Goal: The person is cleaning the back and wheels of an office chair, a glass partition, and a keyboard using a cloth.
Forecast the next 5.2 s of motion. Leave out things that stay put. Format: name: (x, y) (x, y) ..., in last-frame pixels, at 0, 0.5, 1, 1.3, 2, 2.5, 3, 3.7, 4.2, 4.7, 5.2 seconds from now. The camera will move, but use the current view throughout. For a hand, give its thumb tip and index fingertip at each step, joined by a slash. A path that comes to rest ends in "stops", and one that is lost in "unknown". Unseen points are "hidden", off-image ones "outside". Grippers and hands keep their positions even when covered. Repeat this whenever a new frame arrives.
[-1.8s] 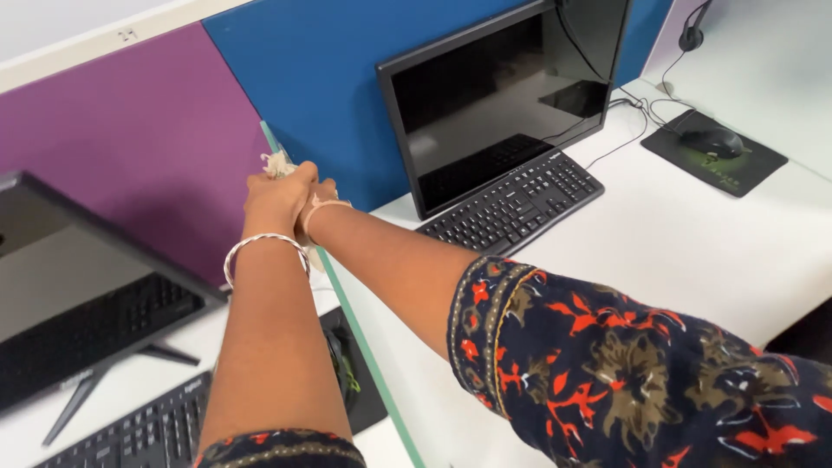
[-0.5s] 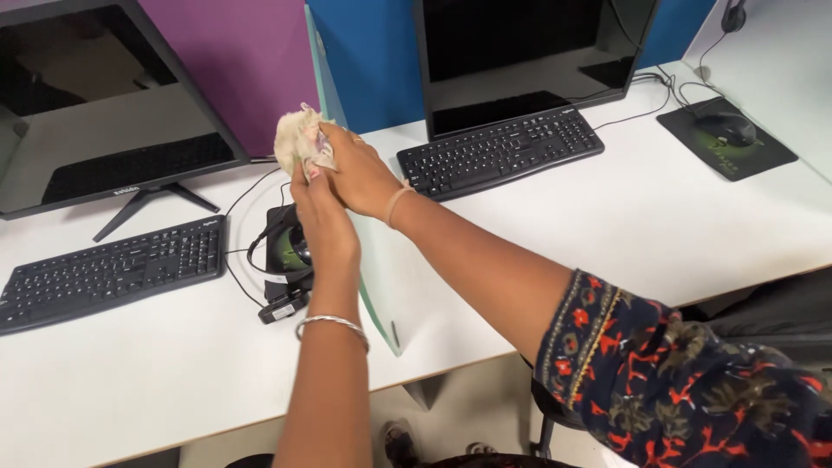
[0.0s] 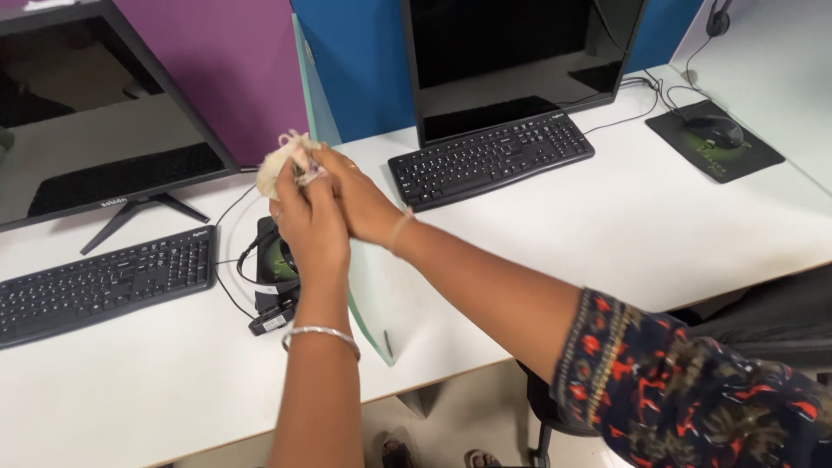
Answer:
beige floral cloth: (289, 162) (294, 160) (305, 153) (305, 172) (307, 164) (280, 226) (266, 273) (193, 330) (131, 379) (146, 360) (156, 350)
left hand: (313, 174)/(291, 158) (281, 166)/(274, 145) (295, 169)/(284, 145) (294, 165)/(276, 156) (224, 177)/(269, 177) (208, 222)/(232, 228) (186, 290)/(208, 287) (96, 391)/(115, 379) (52, 447)/(47, 422) (52, 419)/(45, 395) (57, 386)/(29, 363)
right hand: (303, 194)/(303, 144) (316, 196)/(313, 160) (317, 180)/(319, 150) (316, 204)/(310, 171) (265, 228)/(259, 194) (240, 260)/(242, 241) (222, 309)/(222, 286) (157, 382)/(145, 353) (105, 445)/(81, 400) (124, 415)/(102, 376) (119, 402)/(111, 367)

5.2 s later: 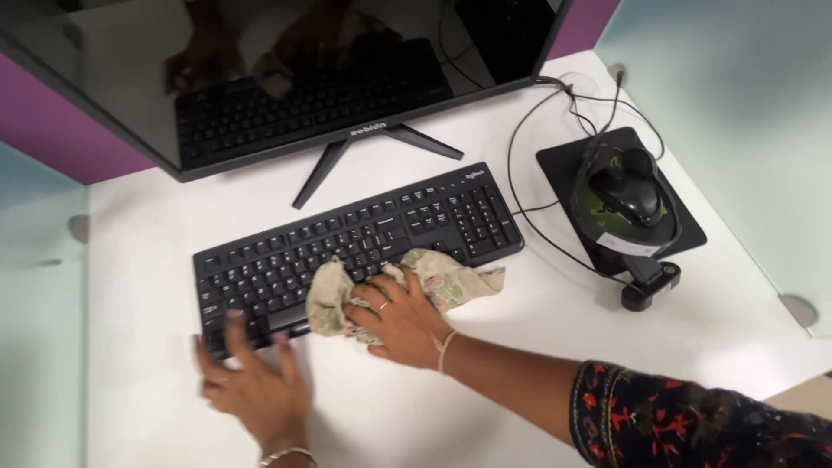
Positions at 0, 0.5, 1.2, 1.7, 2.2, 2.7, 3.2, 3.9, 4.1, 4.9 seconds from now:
beige floral cloth: (394, 286) (388, 279) (401, 283) (400, 286) (402, 264) (400, 261) (379, 276) (416, 251) (371, 268) (360, 261)
left hand: (288, 339)/(242, 313) (276, 302)/(226, 288) (269, 304)/(227, 290) (268, 307)/(229, 295) (248, 295)/(216, 285) (241, 279)/(225, 270) (237, 280)/(228, 269) (287, 274)/(279, 261) (299, 280)/(289, 262) (293, 284)/(282, 258)
right hand: (368, 350)/(348, 310) (354, 335)/(339, 303) (358, 328)/(345, 295) (360, 332)/(347, 301) (350, 297)/(340, 259) (333, 289)/(326, 252) (326, 313)/(319, 272) (360, 266)/(363, 225) (324, 311)/(316, 268) (330, 289)/(325, 248)

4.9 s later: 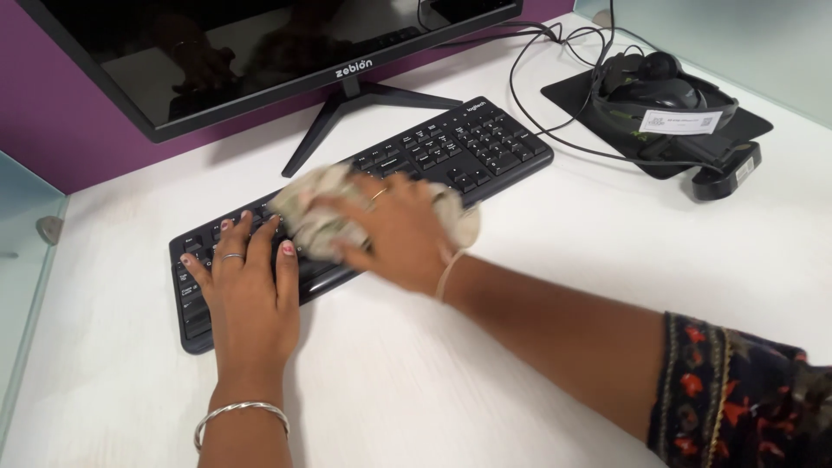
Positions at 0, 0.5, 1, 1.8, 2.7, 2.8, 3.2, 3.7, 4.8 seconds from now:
beige floral cloth: (364, 213) (371, 203) (380, 203) (403, 183) (363, 220) (416, 181) (376, 217) (276, 241) (289, 246)
left hand: (283, 245)/(270, 222) (278, 242)/(269, 221) (277, 240)/(270, 221) (278, 238)/(270, 223) (276, 239)/(269, 223) (275, 239)/(269, 223) (234, 241)/(225, 233) (172, 226)/(193, 220) (184, 219)/(202, 212)
right hand: (331, 251)/(320, 201) (346, 242)/(338, 197) (358, 240)/(346, 200) (373, 221)/(365, 176) (335, 276)/(322, 224) (375, 219)/(382, 165) (341, 262)/(338, 211) (225, 298)/(214, 256) (242, 295)/(232, 250)

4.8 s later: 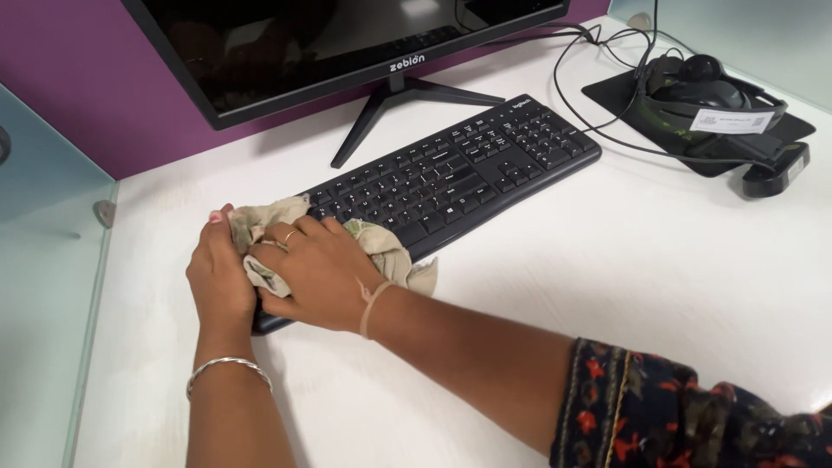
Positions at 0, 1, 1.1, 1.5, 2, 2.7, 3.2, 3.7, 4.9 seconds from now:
beige floral cloth: (318, 244) (332, 234) (313, 255) (341, 226) (381, 202) (309, 256) (353, 216) (324, 241) (432, 187)
left hand: (218, 216)/(230, 210) (202, 216)/(226, 212) (194, 218)/(228, 213) (188, 220)/(225, 215) (182, 219)/(226, 217) (178, 221)/(224, 224) (183, 221)/(227, 220) (177, 220)/(212, 217) (249, 219)/(241, 223)
right hand: (274, 292)/(263, 247) (297, 277)/(282, 228) (268, 312)/(248, 272) (294, 277)/(289, 220) (330, 229)/(334, 185) (275, 302)/(260, 256) (304, 252)/(302, 207) (287, 282)/(287, 238) (399, 220)/(393, 181)

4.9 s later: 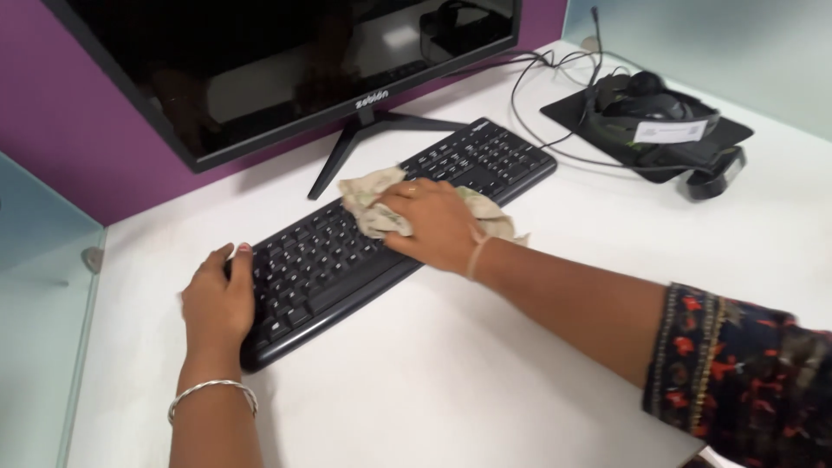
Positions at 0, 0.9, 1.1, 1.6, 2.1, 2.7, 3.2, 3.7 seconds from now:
beige floral cloth: (416, 208) (471, 181) (459, 197) (406, 181) (366, 206) (344, 214) (386, 186) (383, 190)
left hand: (239, 246)/(234, 250) (410, 228)/(387, 206) (419, 226)/(386, 185) (381, 222)/(358, 215) (384, 231)/(361, 208) (357, 238)/(329, 197) (353, 220)/(339, 206) (349, 207)/(365, 191)
right hand: (385, 241)/(378, 204) (438, 215)/(427, 175) (432, 234)/(420, 190) (454, 201)/(443, 169) (442, 198)/(426, 172) (414, 224)/(389, 189) (427, 212)/(413, 184) (394, 236)/(361, 185)

